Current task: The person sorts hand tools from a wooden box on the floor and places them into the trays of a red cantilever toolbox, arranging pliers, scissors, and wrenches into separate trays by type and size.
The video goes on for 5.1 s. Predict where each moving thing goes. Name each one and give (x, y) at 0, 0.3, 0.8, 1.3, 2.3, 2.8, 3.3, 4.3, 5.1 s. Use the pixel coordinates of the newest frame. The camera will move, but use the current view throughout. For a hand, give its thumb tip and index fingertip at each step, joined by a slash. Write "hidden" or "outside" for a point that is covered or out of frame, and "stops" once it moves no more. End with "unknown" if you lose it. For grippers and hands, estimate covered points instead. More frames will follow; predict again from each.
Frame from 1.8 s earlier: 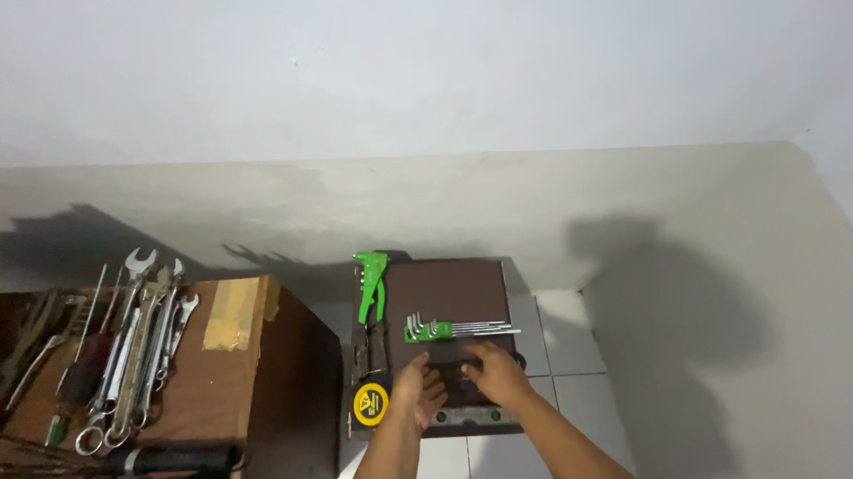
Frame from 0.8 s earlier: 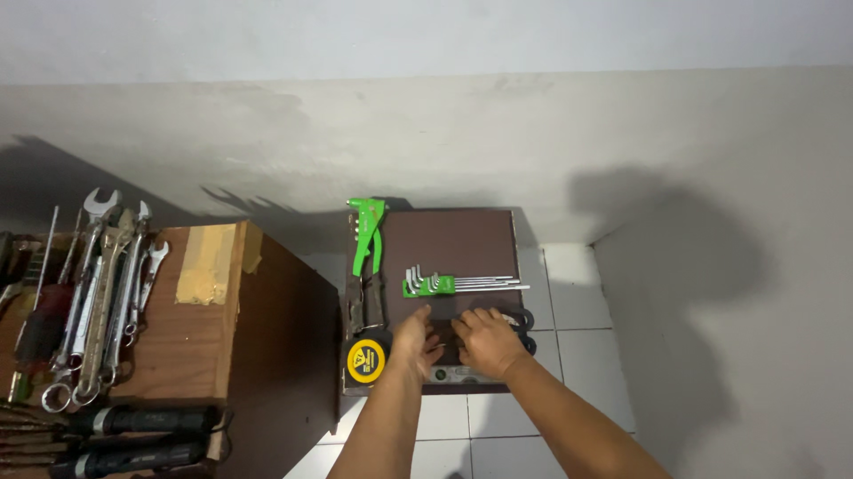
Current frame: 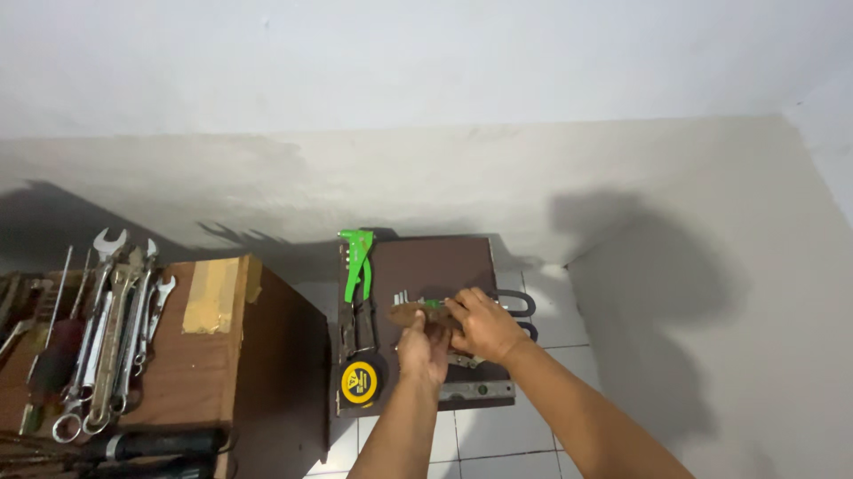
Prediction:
rusty tin snips with dark loop handles: (458, 317) (453, 286) (450, 259) (315, 308) outside outside outside outside outside
left hand: (417, 315)/(422, 313) (412, 279)/(412, 272) (397, 239)/(406, 239) (250, 267)/(265, 262) outside outside outside outside outside
right hand: (459, 337)/(450, 302) (454, 307)/(445, 267) (520, 253)/(567, 223) (446, 273)/(437, 263) outside outside outside outside outside

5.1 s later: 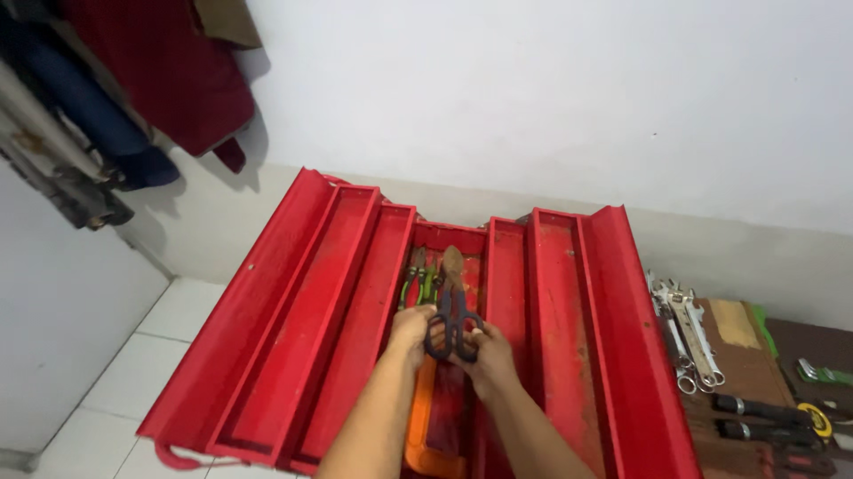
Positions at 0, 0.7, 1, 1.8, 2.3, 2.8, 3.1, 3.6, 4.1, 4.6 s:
left hand: (430, 309)/(436, 308) (434, 305)/(439, 299) (441, 306)/(445, 299) (444, 316)/(443, 307) (445, 326)/(448, 320) (438, 273)/(447, 276) (456, 244)/(464, 241) (614, 264)/(623, 260) (811, 305)/(819, 308) outside
right hand: (477, 333)/(469, 321) (473, 315)/(470, 309) (477, 318)/(466, 309) (476, 314)/(452, 312) (471, 314)/(442, 313) (509, 279)/(484, 278) (622, 265)/(576, 250) (842, 336)/(760, 306) outside outside

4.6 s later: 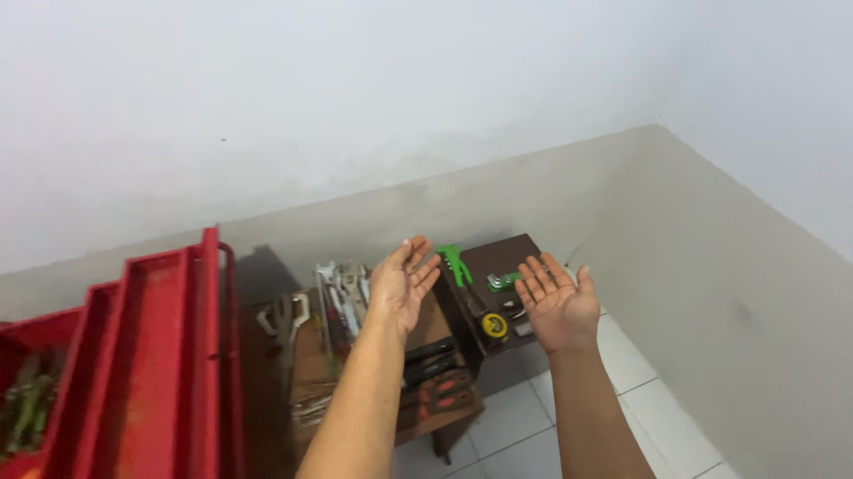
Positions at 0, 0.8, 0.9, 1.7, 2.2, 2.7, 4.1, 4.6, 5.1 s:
silver locking pliers: (517, 313) (517, 313) (517, 313) (517, 313) (517, 313) (517, 313) (517, 313) (532, 301) (551, 251)
left hand: (405, 243)/(422, 240) (491, 226)/(500, 225) (492, 225)/(501, 224) (513, 218)/(518, 217) (503, 238)/(506, 237) (500, 245)/(504, 243) (512, 318)/(509, 307) (520, 318)/(511, 304) (552, 273)/(532, 264)
right hand: (586, 269)/(541, 255) (651, 226)/(610, 221) (652, 223)/(611, 218) (628, 195)/(593, 201) (609, 208)/(578, 216) (600, 213)/(572, 221) (553, 307)/(537, 288) (553, 297)/(538, 284) (559, 245)/(546, 244)

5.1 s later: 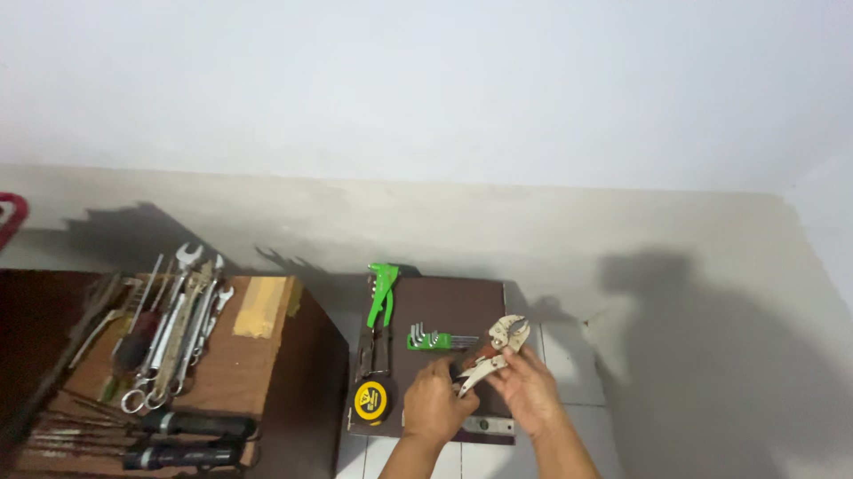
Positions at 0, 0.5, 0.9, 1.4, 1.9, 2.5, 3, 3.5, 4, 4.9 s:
silver locking pliers: (489, 355) (455, 379) (282, 440) outside outside outside outside outside outside outside
left hand: (469, 391)/(451, 362) (427, 392)/(433, 385) (236, 472)/(259, 478) outside outside outside outside outside outside outside
right hand: (506, 351)/(500, 336) (478, 344)/(463, 334) (337, 370)/(328, 362) (38, 429)/(36, 391) outside outside outside outside outside outside

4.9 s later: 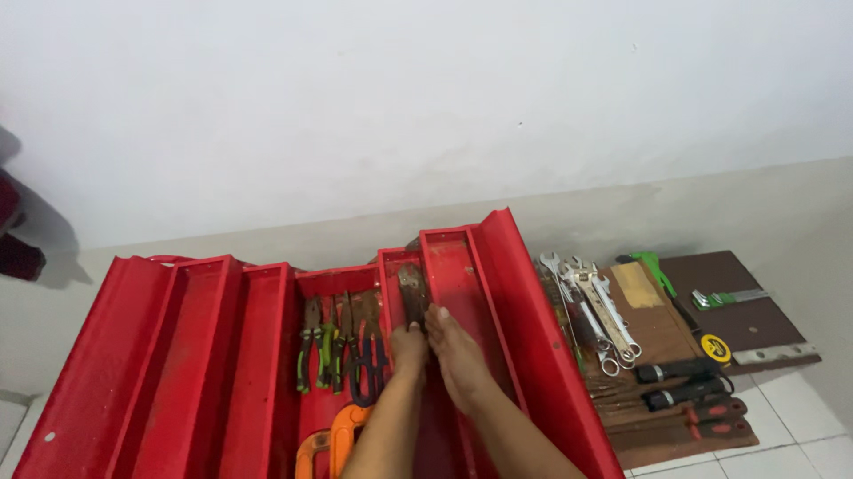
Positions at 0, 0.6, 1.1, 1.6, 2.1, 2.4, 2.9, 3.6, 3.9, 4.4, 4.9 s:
long dark grey pincer wrench: (542, 330) (542, 330) (542, 330) (542, 330) (542, 330) (542, 330) (542, 330) (542, 330) (542, 330) (535, 339) (587, 311)
left hand: (415, 320)/(424, 330) (419, 325)/(418, 329) (425, 332)/(421, 327) (423, 305)/(414, 310) (564, 332)/(558, 319) (626, 376)/(620, 358) (639, 388)/(628, 370) (557, 388)/(533, 377) (538, 402)/(513, 392) (533, 404)/(515, 397) (582, 380)/(565, 370)
right hand: (446, 313)/(431, 308) (465, 314)/(443, 309) (499, 320)/(472, 312) (589, 306)/(542, 298) (722, 312)/(651, 301) (710, 341)/(649, 331) (668, 342)/(617, 341) (576, 325)/(551, 339) (539, 337)/(525, 351) (527, 350)/(520, 352) (582, 317)/(569, 311)

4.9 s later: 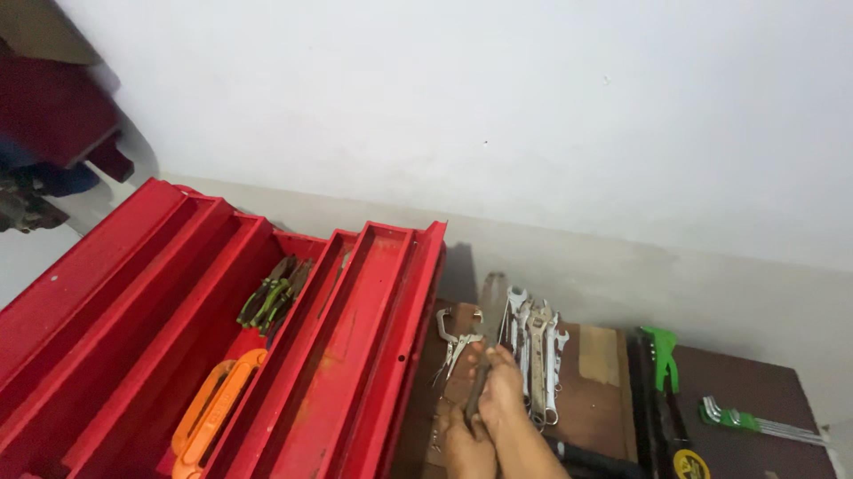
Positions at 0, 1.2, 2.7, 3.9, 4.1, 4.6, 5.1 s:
long dark grey pincer wrench: (485, 346) (292, 370) (137, 305) (183, 287) (185, 285) (194, 288) (205, 281)
left hand: (475, 418)/(466, 402) (302, 422)/(317, 426) (165, 346)/(187, 348) (212, 352)/(221, 338) stops
right hand: (491, 353)/(483, 343) (358, 334)/(348, 323) (207, 289)/(208, 282) (225, 281)/(238, 265) (230, 281)/(242, 262) (231, 294)/(254, 278) (233, 287)/(260, 285)

